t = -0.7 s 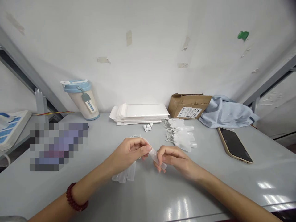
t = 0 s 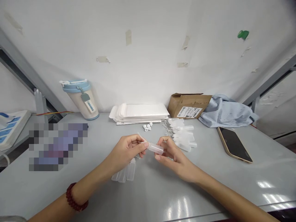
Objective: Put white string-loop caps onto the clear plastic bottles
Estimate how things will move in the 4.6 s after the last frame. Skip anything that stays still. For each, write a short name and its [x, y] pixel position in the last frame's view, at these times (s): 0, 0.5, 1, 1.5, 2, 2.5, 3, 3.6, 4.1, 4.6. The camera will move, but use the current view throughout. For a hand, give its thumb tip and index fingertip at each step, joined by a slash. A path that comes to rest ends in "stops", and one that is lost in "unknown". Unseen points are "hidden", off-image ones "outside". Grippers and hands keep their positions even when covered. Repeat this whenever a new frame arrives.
clear plastic bottle with white string-loop cap: [155, 149] [155, 148] [156, 148] [157, 151] [159, 150] [159, 154] [160, 158] [169, 157] [180, 155] [183, 150]
left hand: [149, 144]/[148, 150] [150, 147]/[151, 148] [150, 147]/[149, 149] [151, 147]/[146, 160] [151, 155]/[154, 155] [153, 153]/[150, 169] [153, 159]/[141, 169] [144, 147]/[147, 142] [144, 130]/[149, 130] [147, 134]/[148, 136]
right hand: [157, 156]/[159, 150] [159, 147]/[161, 147] [159, 153]/[157, 147] [160, 153]/[156, 149] [160, 149]/[157, 153] [162, 158]/[156, 152] [158, 150]/[167, 158] [168, 160]/[172, 160] [184, 159]/[185, 159] [189, 153]/[189, 156]

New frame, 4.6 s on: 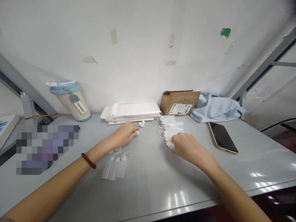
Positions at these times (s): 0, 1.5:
small white cap: [137, 132] [130, 142]
left hand: [138, 132]/[140, 134] [131, 141]/[133, 145]
right hand: [178, 148]/[178, 151] [144, 154]/[143, 156]

